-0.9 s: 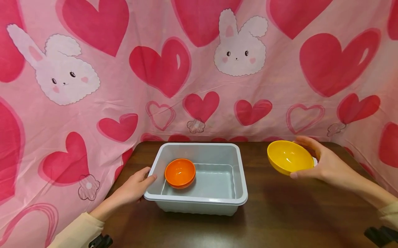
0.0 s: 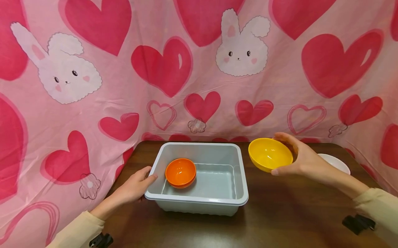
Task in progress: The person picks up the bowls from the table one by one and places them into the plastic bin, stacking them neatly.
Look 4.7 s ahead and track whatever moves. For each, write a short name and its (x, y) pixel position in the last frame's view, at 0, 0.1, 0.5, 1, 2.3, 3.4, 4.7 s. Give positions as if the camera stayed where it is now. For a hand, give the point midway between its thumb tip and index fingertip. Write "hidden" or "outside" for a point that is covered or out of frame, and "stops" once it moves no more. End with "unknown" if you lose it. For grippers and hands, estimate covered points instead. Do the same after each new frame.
yellow bowl: (271, 155) (268, 154) (258, 150) (243, 149) (210, 150) (185, 149) (173, 152)
right hand: (275, 152) (273, 151) (261, 147) (246, 147) (211, 148) (187, 147) (175, 149)

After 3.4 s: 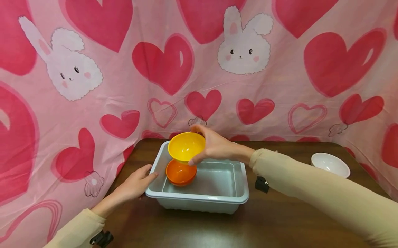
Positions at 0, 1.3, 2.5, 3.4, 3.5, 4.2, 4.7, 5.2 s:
yellow bowl: (187, 147) (174, 150) (176, 157) (177, 163) (177, 164) (177, 167) stops
right hand: (188, 145) (176, 147) (177, 155) (178, 162) (178, 164) (178, 166) (179, 167) (179, 169)

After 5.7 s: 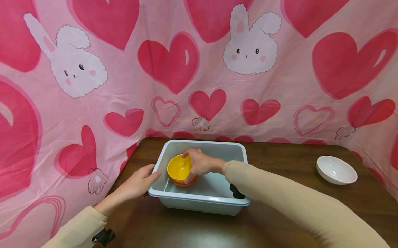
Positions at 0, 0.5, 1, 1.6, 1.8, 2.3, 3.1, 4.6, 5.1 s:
right hand: (183, 170) (182, 170) (182, 172) (184, 174) (183, 174) (183, 175) (179, 165) (208, 155) (227, 159)

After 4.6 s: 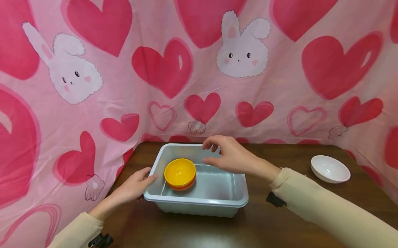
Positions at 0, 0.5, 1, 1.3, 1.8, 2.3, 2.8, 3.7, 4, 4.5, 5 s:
right hand: (203, 157) (221, 161) (240, 163) (249, 164) (262, 164) (275, 165) (291, 161) (313, 151) (321, 152) (330, 159) (336, 162)

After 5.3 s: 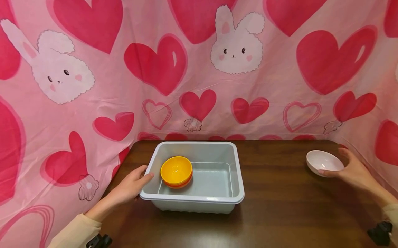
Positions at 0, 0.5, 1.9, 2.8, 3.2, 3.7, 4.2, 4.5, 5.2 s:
white bowl: (325, 164) (325, 163) (324, 163) (325, 162) (325, 161) (325, 160) (320, 159) (317, 157) (309, 154)
right hand: (335, 159) (335, 163) (331, 163) (333, 162) (334, 160) (334, 157) (327, 156) (324, 154) (315, 152)

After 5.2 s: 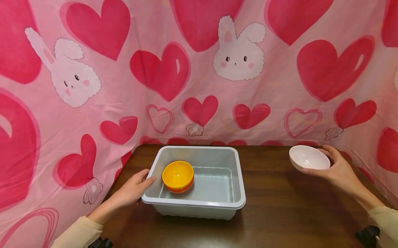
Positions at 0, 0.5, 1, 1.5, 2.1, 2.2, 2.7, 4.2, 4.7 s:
white bowl: (309, 159) (305, 156) (300, 154) (294, 151) (286, 148) (285, 147) (273, 146) (250, 141) (240, 138)
right hand: (316, 157) (311, 155) (306, 154) (301, 151) (292, 148) (290, 148) (277, 147) (254, 140) (244, 137)

